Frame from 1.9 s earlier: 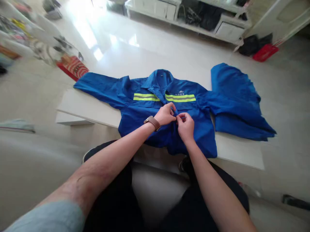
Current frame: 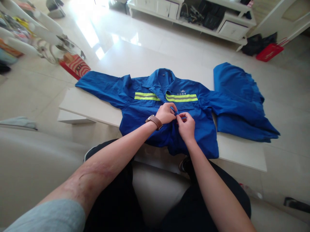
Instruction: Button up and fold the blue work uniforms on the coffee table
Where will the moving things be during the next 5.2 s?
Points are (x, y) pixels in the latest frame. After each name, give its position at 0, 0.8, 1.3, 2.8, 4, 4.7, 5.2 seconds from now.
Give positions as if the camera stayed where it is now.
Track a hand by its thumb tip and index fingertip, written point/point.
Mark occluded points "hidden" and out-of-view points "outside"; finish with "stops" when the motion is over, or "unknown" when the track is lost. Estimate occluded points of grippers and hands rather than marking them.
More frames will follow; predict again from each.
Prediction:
left hand: (173, 118)/(177, 113) (175, 117)/(178, 113) (176, 118)/(176, 118) (171, 120)/(169, 116) (172, 108)/(171, 105) (175, 106)/(172, 107) (175, 108)/(174, 109)

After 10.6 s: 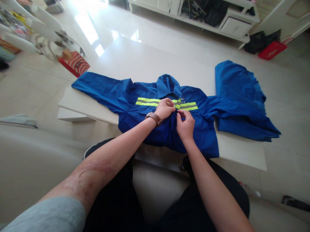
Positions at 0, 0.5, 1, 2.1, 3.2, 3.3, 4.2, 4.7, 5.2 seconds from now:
blue work jacket with reflective stripes: (169, 121) (170, 123) (169, 123) (162, 115) (160, 117) (160, 116) (160, 115) (161, 117) (154, 116)
left hand: (174, 110)/(173, 106) (177, 114)/(178, 109) (166, 108)/(170, 100) (147, 87)/(144, 79) (139, 118)/(144, 109) (133, 119)/(139, 110) (120, 118)/(129, 110) (129, 112)/(132, 107) (164, 104)/(161, 94)
right hand: (179, 114)/(176, 112) (181, 112)/(181, 115) (179, 114)/(180, 112) (181, 94)/(182, 89) (193, 131)/(189, 122) (195, 132)/(191, 123) (206, 136)/(201, 127) stops

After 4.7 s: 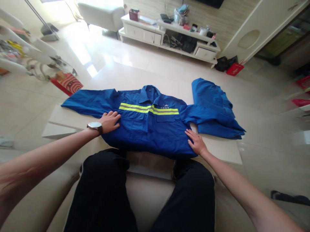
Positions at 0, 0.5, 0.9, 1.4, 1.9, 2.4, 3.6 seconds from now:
blue work jacket with reflective stripes: (149, 126) (143, 126) (145, 119) (146, 118) (144, 118) (144, 118) (145, 122)
left hand: (120, 123)/(122, 118) (151, 114)/(148, 106) (153, 108)/(151, 100) (159, 101)/(152, 97) (174, 141)/(174, 142) (177, 141)/(176, 142) (170, 153)/(170, 150)
right hand: (189, 140)/(185, 131) (188, 140)/(184, 131) (190, 138)/(189, 130) (191, 139)/(188, 133) (191, 139)/(188, 133) (191, 139)/(188, 133) (228, 114)/(231, 113)

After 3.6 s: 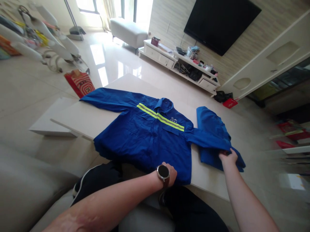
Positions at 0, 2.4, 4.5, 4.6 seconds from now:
left hand: (172, 181)/(172, 177) (167, 168)/(167, 164) (120, 77)/(122, 76) unknown
right hand: (230, 148)/(233, 148) (172, 145)/(172, 139) (162, 159)/(161, 149) (162, 159)/(161, 149)

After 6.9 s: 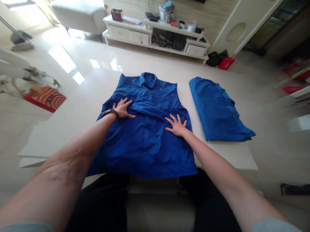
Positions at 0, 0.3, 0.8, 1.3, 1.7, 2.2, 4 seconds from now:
blue work jacket with reflective stripes: (147, 122) (146, 117) (145, 128) (152, 172) (148, 136) (150, 141) outside
left hand: (136, 116)/(132, 100) (134, 119)/(132, 108) (84, 166)/(101, 155) unknown
right hand: (165, 128)/(165, 118) (168, 128)/(168, 117) (196, 166)/(184, 160) (278, 220)/(252, 202) (199, 112)/(201, 99) (171, 161)/(170, 145) unknown

